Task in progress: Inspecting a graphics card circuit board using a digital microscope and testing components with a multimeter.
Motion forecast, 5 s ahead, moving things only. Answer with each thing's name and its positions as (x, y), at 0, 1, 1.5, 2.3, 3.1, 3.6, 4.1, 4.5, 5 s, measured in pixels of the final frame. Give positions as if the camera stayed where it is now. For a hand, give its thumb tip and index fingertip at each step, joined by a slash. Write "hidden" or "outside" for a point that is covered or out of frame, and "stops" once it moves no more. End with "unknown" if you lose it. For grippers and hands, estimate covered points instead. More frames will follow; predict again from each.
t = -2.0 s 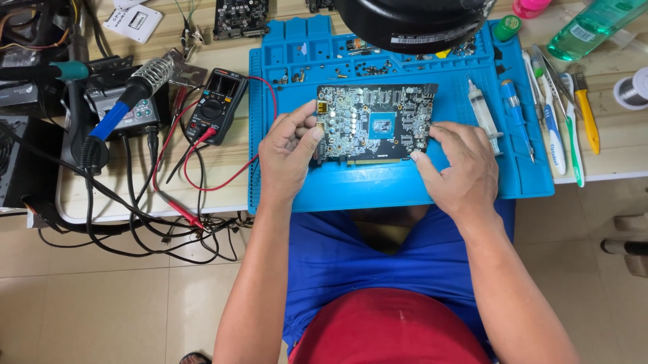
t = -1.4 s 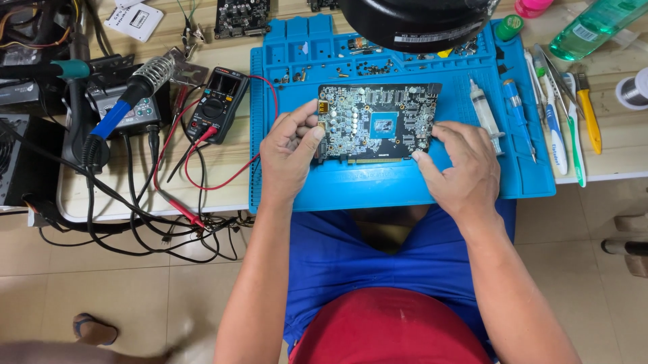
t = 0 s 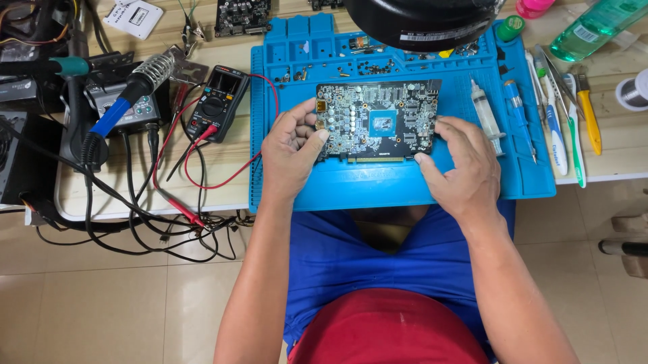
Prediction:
graphics card board with dense silver components: (377, 121) (379, 121) (377, 122) (378, 122) (379, 123) (380, 123) (381, 123) (382, 122) (389, 128)
left hand: (322, 133)/(311, 102) (322, 133)/(311, 102) (318, 131)/(310, 103) (311, 126)/(310, 103) (315, 128)/(310, 105) (317, 128)/(311, 104) (317, 129)/(312, 106) (319, 130)/(313, 107) (322, 134)/(319, 119)

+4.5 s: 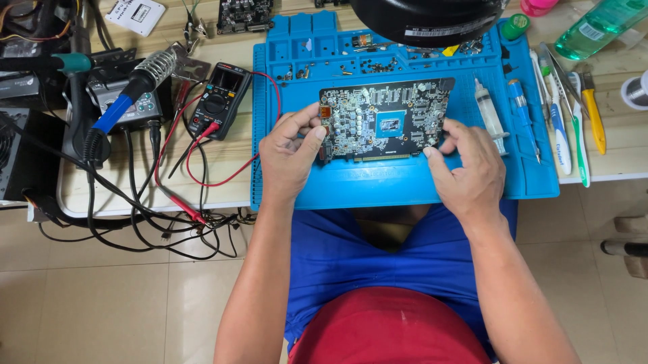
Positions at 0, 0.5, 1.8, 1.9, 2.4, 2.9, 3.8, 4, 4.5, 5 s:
left hand: (321, 128)/(316, 105) (325, 132)/(322, 117) (326, 132)/(316, 104) (327, 134)/(316, 100) (328, 135)/(318, 101) (325, 134)/(317, 106) (323, 133)/(316, 98) (322, 133)/(316, 99) (321, 133)/(316, 99) (317, 130)/(310, 99)
right hand: (429, 147)/(443, 127) (431, 150)/(446, 123) (428, 154)/(449, 123) (428, 154)/(449, 124) (427, 154)/(449, 123) (426, 155)/(455, 112) (426, 152)/(452, 110) (427, 153)/(451, 113) (426, 153)/(449, 115) (429, 152)/(442, 124)

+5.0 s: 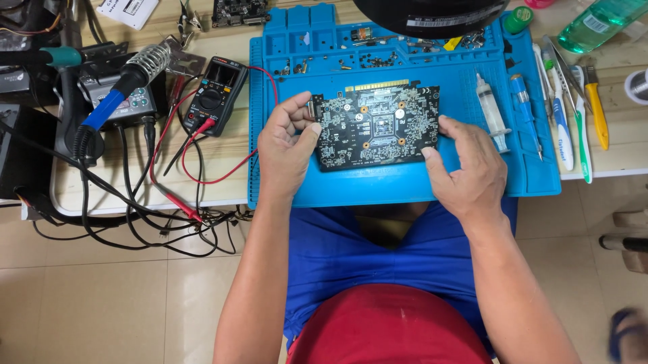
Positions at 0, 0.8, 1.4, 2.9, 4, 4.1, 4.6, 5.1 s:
graphics card board with dense silver components: (377, 126) (377, 127) (377, 126) (376, 126) (396, 140) (399, 142) (387, 146) (405, 61)
left hand: (314, 127)/(306, 94) (315, 126)/(305, 95) (316, 125)/(307, 96) (313, 123)/(305, 95) (327, 130)/(320, 109) (327, 130)/(323, 112) (316, 122)/(317, 104) (332, 128)/(328, 99)
right hand: (427, 149)/(441, 120) (428, 148)/(440, 121) (428, 149)/(441, 123) (428, 150)/(441, 123) (446, 147)/(456, 145) (447, 147)/(453, 145) (441, 160)/(428, 155) (471, 83)/(467, 88)

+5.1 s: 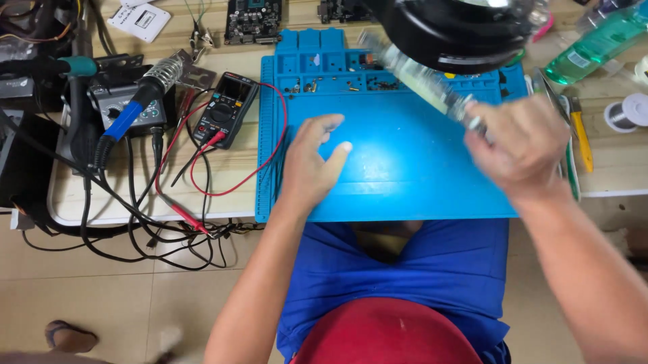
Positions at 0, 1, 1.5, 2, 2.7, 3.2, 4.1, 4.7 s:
graphics card board with dense silver components: (425, 86) (442, 25) (457, 17) (457, 17) (457, 17) (457, 17) (457, 17) hidden
black graphics card board with blue chip: (253, 19) (253, 19) (253, 19) (253, 13) (333, 71) (364, 110) (395, 142) (393, 146)
left hand: (346, 144)/(342, 117) (354, 155)/(350, 137) (346, 152)/(346, 137) (344, 149)/(345, 138) (301, 116)/(312, 120) (328, 125)/(328, 129) (343, 137)/(346, 149) (318, 158)/(311, 142)
right hand: (478, 107)/(474, 112) (452, 36)/(455, 29) (272, 48)/(270, 24) (270, 48)/(274, 31) (315, 135)/(327, 137) (380, 184)/(383, 173) (456, 174)/(475, 151) (452, 174)/(465, 151)

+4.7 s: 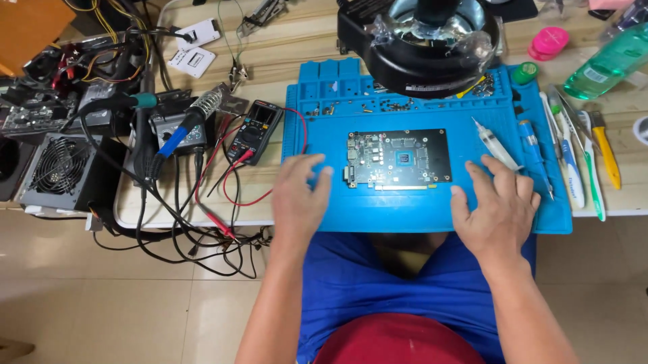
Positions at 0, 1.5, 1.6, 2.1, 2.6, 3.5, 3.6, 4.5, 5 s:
black digital multimeter: (255, 132) hidden hidden hidden hidden (266, 164) (281, 160) (312, 140) (308, 135)
red and black multimeter test probes: (219, 224) (219, 224) (219, 224) (407, 282) (598, 340) (508, 283) (509, 283) (553, 308) (584, 326)
left hand: (328, 170)/(323, 156) (155, 97)/(154, 86) (145, 107)/(147, 95) (98, 281)/(119, 245) outside/(219, 338) (267, 157)/(266, 137) (282, 153)/(283, 138) (315, 149)/(314, 129) (307, 153)/(283, 130)
right hand: (457, 187)/(471, 164) outside/(290, 340) outside/(301, 360) (382, 354)/(376, 344) (609, 362)/(602, 348) (514, 305)/(505, 299) (517, 306)/(508, 299) (572, 356)/(557, 350) (606, 323)/(572, 297)

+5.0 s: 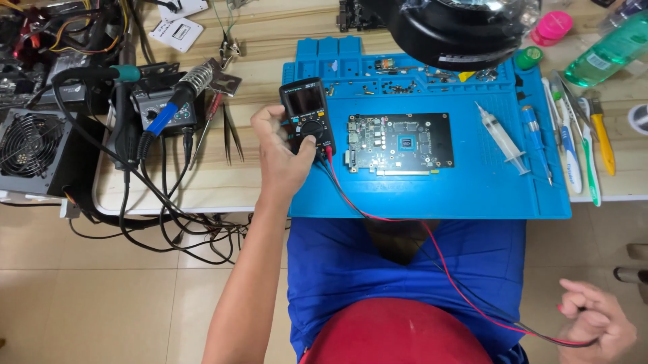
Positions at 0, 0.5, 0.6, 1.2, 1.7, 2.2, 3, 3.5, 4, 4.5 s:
red and black multimeter test probes: (577, 309) (517, 302) (518, 300) (510, 302) (482, 297) (478, 299) (475, 302) (479, 301) (470, 267) (465, 266)
left hand: (309, 137)/(283, 111) (310, 136)/(325, 127) (308, 135)/(324, 128) (315, 136)/(300, 132) (318, 131)/(303, 134) (317, 130)/(307, 134) stops
right hand: (602, 307)/(566, 282) (523, 301)/(498, 281) (524, 298)/(499, 280) (511, 296)/(487, 285) (474, 287)/(462, 285) (461, 288)/(455, 285) (452, 286)/(448, 286) (477, 291)/(458, 283) (499, 267)/(463, 251) (480, 259)/(454, 251)

